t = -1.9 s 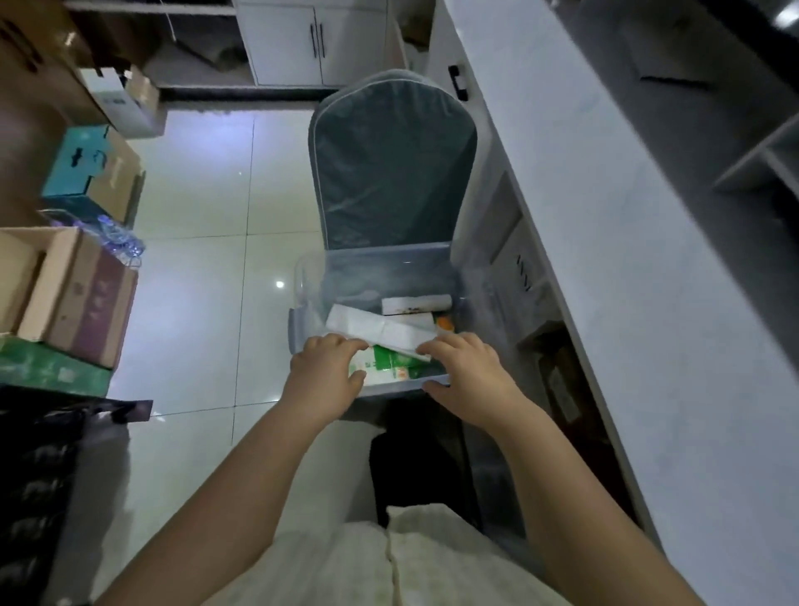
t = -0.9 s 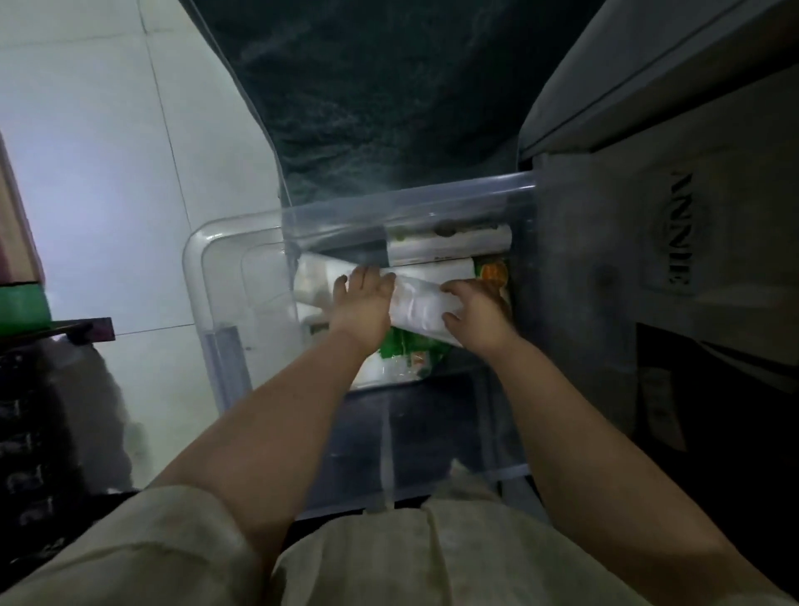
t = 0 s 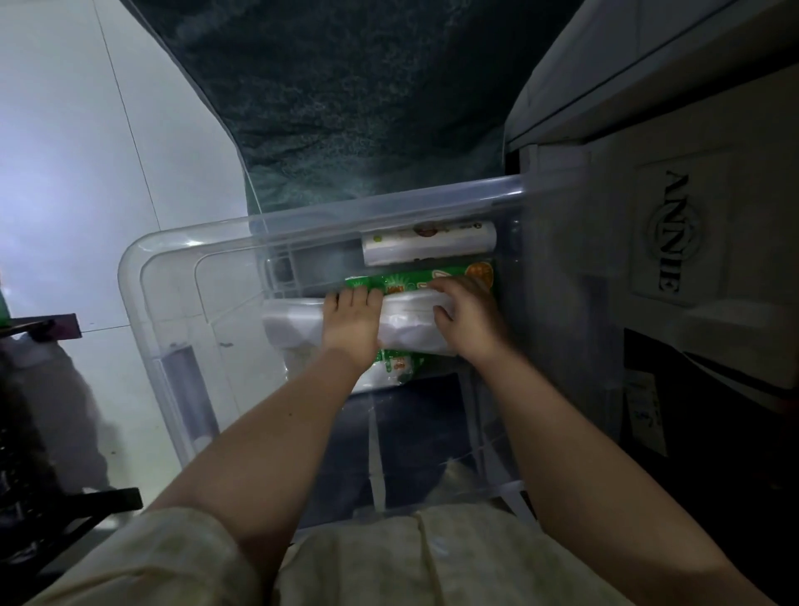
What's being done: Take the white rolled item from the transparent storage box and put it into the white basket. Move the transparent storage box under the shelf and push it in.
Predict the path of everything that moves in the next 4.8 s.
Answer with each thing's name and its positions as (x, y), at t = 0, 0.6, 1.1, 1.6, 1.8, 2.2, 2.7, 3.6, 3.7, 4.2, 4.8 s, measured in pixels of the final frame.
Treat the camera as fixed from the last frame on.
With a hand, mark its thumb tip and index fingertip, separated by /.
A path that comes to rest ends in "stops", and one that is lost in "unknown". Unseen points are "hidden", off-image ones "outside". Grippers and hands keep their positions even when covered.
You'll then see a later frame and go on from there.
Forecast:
white rolled bundle of plastic bags: (367, 322) (364, 319) (308, 406) outside outside outside outside outside outside stops
left hand: (374, 339)/(373, 295) (386, 349)/(403, 307) (364, 491)/(386, 434) outside unknown
right hand: (439, 308)/(432, 283) (519, 302)/(504, 274) outside unknown

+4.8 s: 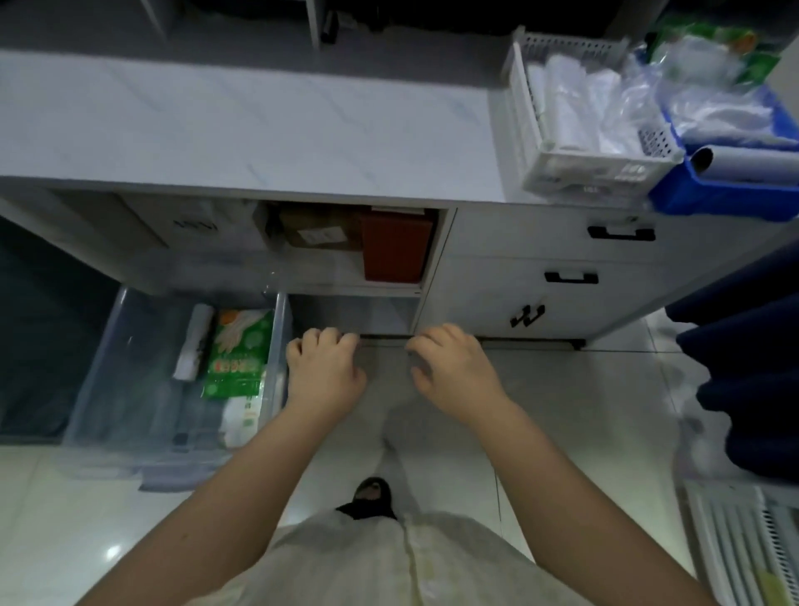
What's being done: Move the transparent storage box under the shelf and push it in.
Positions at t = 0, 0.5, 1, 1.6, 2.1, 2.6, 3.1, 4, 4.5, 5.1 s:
transparent storage box: (187, 375) (187, 375) (187, 375) (210, 360) (205, 354) (293, 406) (615, 512) outside outside outside
left hand: (356, 365)/(355, 336) (289, 496)/(286, 459) (86, 482)/(94, 445) (101, 395)/(82, 367) (77, 431)/(100, 372) (134, 452)/(184, 377) (419, 559)/(479, 444) outside outside outside
right hand: (420, 369)/(413, 347) (336, 468)/(325, 439) (188, 467)/(187, 437) (253, 405)/(282, 377) (258, 432)/(271, 378) (323, 564)/(372, 500) outside outside outside outside

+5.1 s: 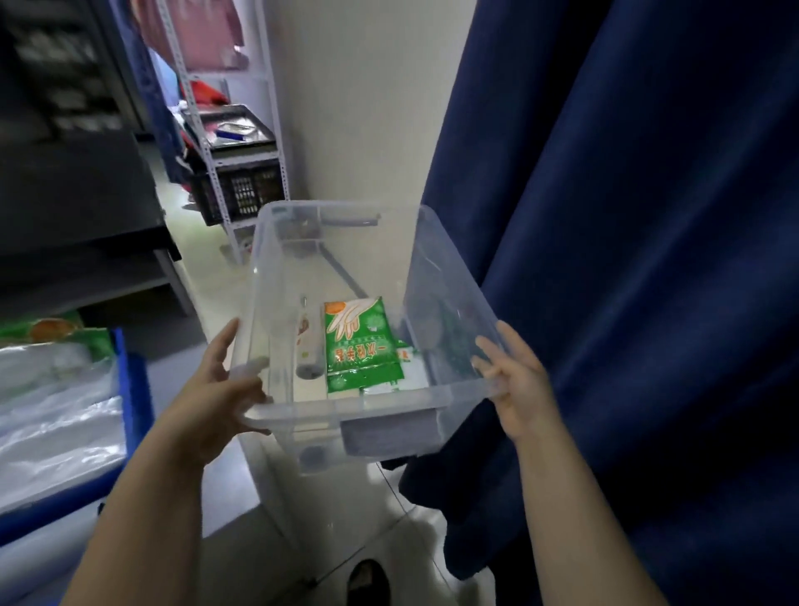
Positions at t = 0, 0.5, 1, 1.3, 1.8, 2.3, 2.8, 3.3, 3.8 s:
transparent storage box: (362, 327) (337, 230) (319, 171) (282, 158) (204, 115) (139, 96) (72, 82) (66, 73) (77, 76)
left hand: (272, 389)/(246, 319) (277, 284)/(258, 241) (286, 212)/(261, 186) (255, 194)/(228, 173) (167, 147)/(153, 125) (104, 117)/(87, 99) (43, 104)/(26, 83) (29, 85)/(21, 62) (37, 77)/(40, 68)
right hand: (484, 366)/(495, 327) (425, 254)/(428, 228) (379, 177)/(373, 162) (342, 169)/(334, 153) (258, 129)/(255, 113) (181, 99)/(172, 90) (123, 91)/(122, 85) (112, 89)/(115, 81) (114, 96)/(124, 91)

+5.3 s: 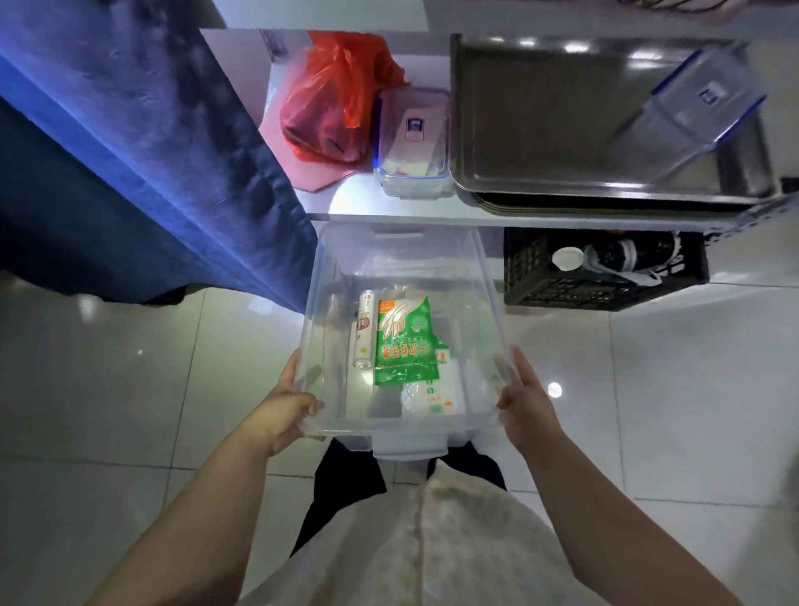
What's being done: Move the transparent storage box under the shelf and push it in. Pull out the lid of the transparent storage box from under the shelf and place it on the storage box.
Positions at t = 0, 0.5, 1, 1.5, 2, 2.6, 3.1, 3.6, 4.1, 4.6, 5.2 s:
transparent storage box: (406, 335) (365, 301) (361, 278) (357, 261) (362, 254) (370, 254) (368, 256) (366, 257) (366, 257) (362, 255) (357, 244)
transparent box lid: hidden (447, 251) (447, 251) (447, 251) (447, 251) (447, 251) (443, 260) (440, 264) (434, 273) (428, 292) (435, 271)
left hand: (311, 413)/(306, 348) (279, 359)/(280, 307) (293, 321)/(291, 281) (328, 295)/(315, 285) (392, 277)/(383, 272) (400, 274)/(386, 268) (398, 270)/(386, 263) (401, 271)/(401, 258) (400, 257)/(401, 248) (399, 262)/(400, 252) (396, 253)/(401, 246)
right hand: (501, 385)/(507, 347) (439, 357)/(452, 308) (430, 318)/(441, 274) (419, 282)/(433, 244) (442, 259)/(437, 250) (437, 267)/(439, 244) (444, 287)/(438, 276) (444, 293)/(437, 275) (442, 296)/(434, 285) (435, 319)/(432, 320) (443, 346)/(434, 339)

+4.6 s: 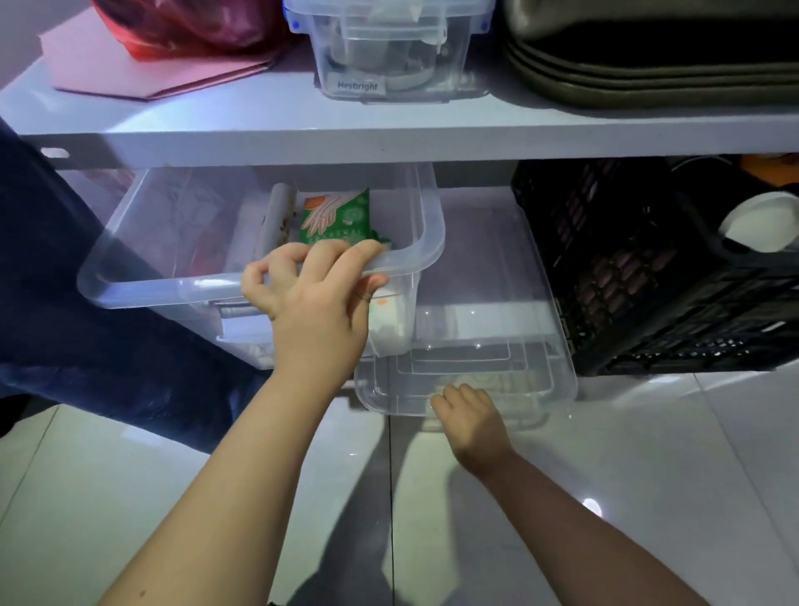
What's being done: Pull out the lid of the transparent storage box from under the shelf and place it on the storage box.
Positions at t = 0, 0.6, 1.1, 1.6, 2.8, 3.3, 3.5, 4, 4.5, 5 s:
transparent storage box: (275, 250) (251, 203) (242, 178) (264, 213) (290, 237) (286, 229) (283, 236) (282, 221) (259, 202) (254, 202)
transparent box lid: (464, 306) (474, 248) (472, 307) (463, 299) (478, 276) (469, 279) (476, 272) (475, 289) (501, 348) (532, 448)
left hand: (369, 264)/(370, 246) (359, 224)/(370, 212) (343, 233)/(354, 233) (348, 279)/(358, 268) (327, 286)/(331, 322) (303, 296)/(353, 343) (345, 270)/(367, 314) (378, 293)/(390, 281) (380, 293)/(382, 277) (386, 270)/(386, 264)
right hand: (454, 416)/(448, 418) (487, 478)/(464, 463) (484, 516)/(458, 502) (487, 509)/(462, 488) (447, 442)/(463, 430) (463, 443)/(470, 432) (465, 427)/(472, 429) (458, 445)/(464, 440) (492, 551)/(482, 564) outside

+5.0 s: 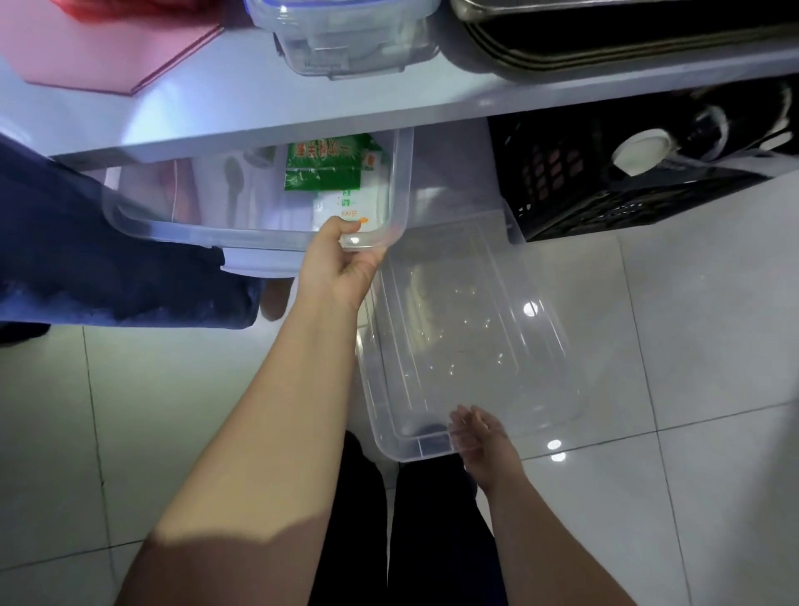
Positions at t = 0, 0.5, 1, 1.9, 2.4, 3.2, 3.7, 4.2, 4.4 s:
transparent storage box: (265, 194) (269, 187) (293, 191) stops
transparent box lid: (462, 331) (468, 323) (466, 349) (479, 396) (541, 459) (565, 419) (432, 326) (362, 206) (336, 199)
left hand: (369, 230)/(366, 214) (367, 215)/(369, 212) (375, 249)/(375, 248) (448, 395)/(463, 399) (478, 508)/(467, 453) (413, 517)/(406, 460) (258, 452)/(262, 398) (224, 248)/(240, 253) (207, 211)/(240, 227)
right hand: (466, 413)/(463, 409) (478, 421)/(474, 417) (469, 424)/(463, 422) (516, 517)/(505, 489) (537, 577)/(546, 538) (681, 583)/(682, 500) (546, 497)/(566, 423) (445, 289)/(473, 240) (421, 242)/(439, 207)

